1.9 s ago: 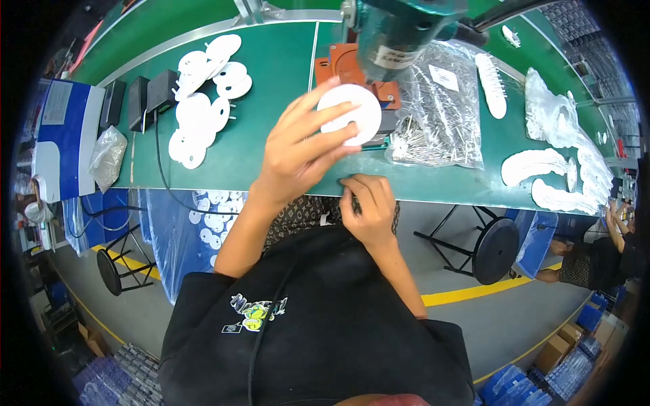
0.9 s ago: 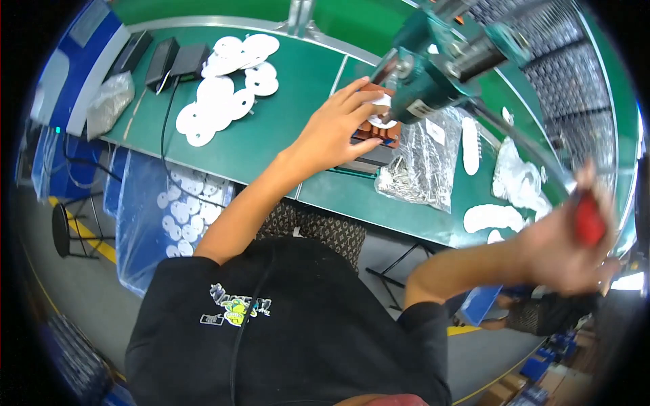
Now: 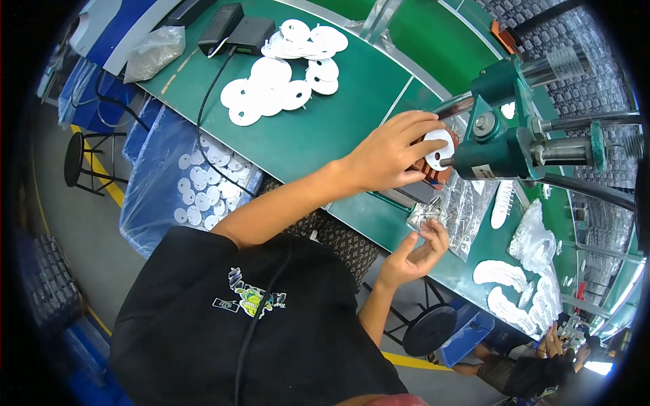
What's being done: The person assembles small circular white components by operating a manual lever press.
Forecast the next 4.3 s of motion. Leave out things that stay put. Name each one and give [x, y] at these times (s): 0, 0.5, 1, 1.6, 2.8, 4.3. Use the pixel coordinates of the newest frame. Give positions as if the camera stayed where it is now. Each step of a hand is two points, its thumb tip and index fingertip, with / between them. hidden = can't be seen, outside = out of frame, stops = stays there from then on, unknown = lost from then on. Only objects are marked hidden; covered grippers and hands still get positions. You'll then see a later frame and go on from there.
white plastic disc: [439, 149] [401, 222] [488, 232] [496, 222] stops
white plastic disc: hidden hidden hidden [263, 94] [352, 176] [350, 175]
left hand: [420, 169]/[446, 144] [388, 245]/[406, 209] [287, 106]/[288, 89] [264, 102]/[265, 71] [337, 192]/[354, 169] [335, 194]/[364, 168]
right hand: [414, 231]/[423, 230] [379, 232]/[408, 245] [476, 224]/[493, 232] [488, 213]/[496, 221] [428, 223]/[436, 219] [346, 193]/[357, 185]

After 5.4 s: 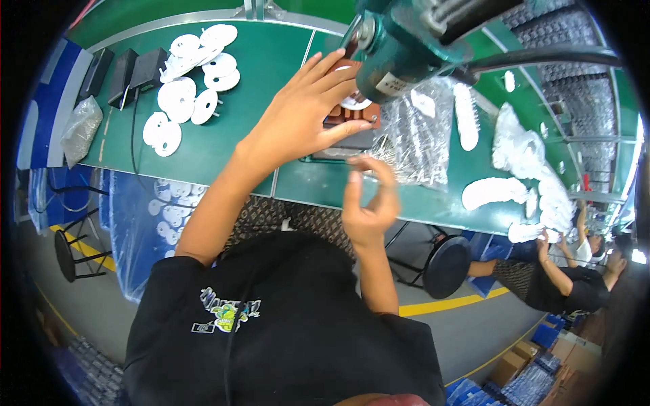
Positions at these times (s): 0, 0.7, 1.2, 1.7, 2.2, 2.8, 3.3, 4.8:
white plastic disc: [352, 86] [361, 92] [336, 139] [463, 156] [469, 146] stops
white plastic disc: hidden hidden hidden hidden [187, 74] [268, 145] [256, 148] [281, 168]
press lever with red knob: [548, 56] [505, 162] [539, 62] stops
left hand: [359, 125]/[361, 82] [355, 120]/[368, 73] [345, 164]/[343, 120] [225, 86]/[223, 63] [195, 72]/[193, 63] [260, 130]/[263, 122] [259, 170]/[265, 138] [285, 191]/[284, 166]
right hand: [350, 173]/[361, 156] [538, 326]/[498, 302] [478, 224]/[491, 176] [443, 154]/[475, 152] [458, 142]/[471, 143] [381, 161]/[388, 153] [388, 153]/[396, 143] [296, 176]/[298, 170]

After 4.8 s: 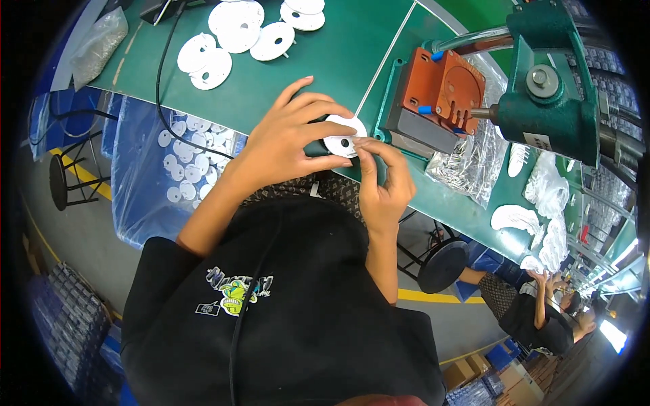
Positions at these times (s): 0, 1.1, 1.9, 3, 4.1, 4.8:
white plastic disc: [344, 135] [452, 84] [467, 99] [510, 185] [515, 171] [515, 171]
white plastic disc: hidden hidden hidden [235, 32] [344, 112] [349, 125]
press lever with red knob: [622, 173] [622, 173] [550, 225] [622, 166] stops
left hand: [342, 162]/[349, 135] [444, 134]/[460, 92] [447, 124]/[478, 96] [253, 50]/[249, 22] [326, 118]/[348, 109] [348, 146]/[356, 129]
right hand: [361, 150]/[366, 144] [395, 177]/[402, 165] [509, 353]/[489, 324] [502, 177]/[512, 185] [437, 160]/[446, 158] [380, 182]/[389, 166]

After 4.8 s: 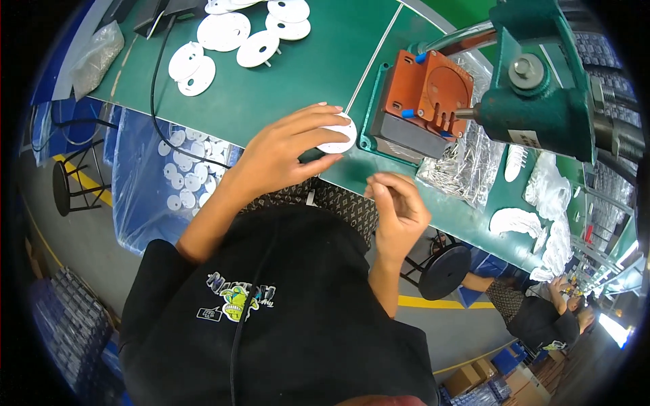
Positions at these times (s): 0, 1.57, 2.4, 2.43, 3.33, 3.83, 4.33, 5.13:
white plastic disc: [336, 133] [330, 125] [445, 92] [443, 94] [435, 97] [378, 173] [506, 171] [509, 171]
press lever with red knob: [620, 167] [620, 167] [620, 167] [620, 167] [583, 249] [622, 174] stops
left hand: [336, 154]/[342, 137] [322, 150]/[336, 124] [439, 134]/[454, 88] [436, 131]/[448, 86] [417, 108]/[440, 85] [365, 179]/[381, 162] [318, 138]/[326, 139] [285, 110]/[289, 96]
right hand: [369, 189]/[378, 172] [330, 165]/[343, 144] [547, 230]/[581, 246] [581, 247]/[608, 261] [531, 359]/[566, 332] [370, 182]/[404, 180] [497, 165]/[513, 170] [494, 204]/[492, 203]

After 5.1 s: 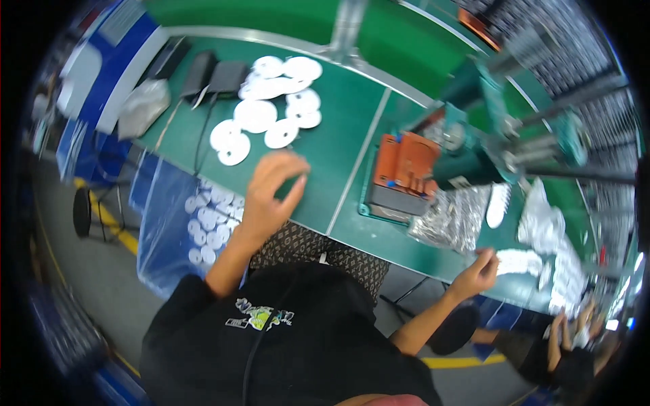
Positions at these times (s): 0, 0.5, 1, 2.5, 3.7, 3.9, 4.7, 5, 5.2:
white plastic disc: [281, 133] [275, 140] [327, 181] [335, 199] [321, 204] [332, 200] stops
left hand: [301, 182]/[304, 171] [263, 150]/[267, 140] [320, 199]/[324, 178] [336, 219]/[344, 199] [330, 218]/[332, 192] [335, 220]/[337, 191] [340, 221]/[341, 190] [337, 221]/[342, 192] [334, 218]/[338, 191]
right hand: [484, 246]/[483, 246] [423, 228]/[437, 223] [419, 212]/[427, 205] [350, 218]/[352, 209] [334, 212]/[328, 200] [342, 209]/[344, 204] [346, 207]/[345, 204] [331, 209]/[339, 205] [362, 219]/[363, 213]

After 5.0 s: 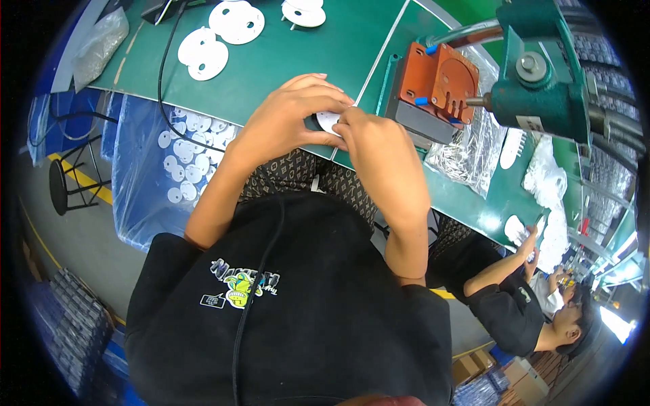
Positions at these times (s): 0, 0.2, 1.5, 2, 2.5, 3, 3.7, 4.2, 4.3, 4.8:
white plastic disc: [331, 121] [335, 118] [447, 86] [448, 85] [409, 174] [501, 164] [498, 158] [503, 164] stops
white plastic disc: hidden hidden hidden hidden hidden hidden outside [347, 112] [345, 118] [343, 117]
press lever with red knob: [615, 154] [615, 154] hidden [585, 199] [595, 133] stops
left hand: [341, 144]/[348, 109] [337, 140]/[344, 107] [440, 118]/[463, 70] [436, 109]/[466, 73] [404, 195]/[415, 165] outside outside [344, 94]/[350, 83] [349, 102]/[355, 87] [351, 142]/[363, 103]
right hand: [336, 129]/[346, 125] [373, 144]/[374, 136] unknown

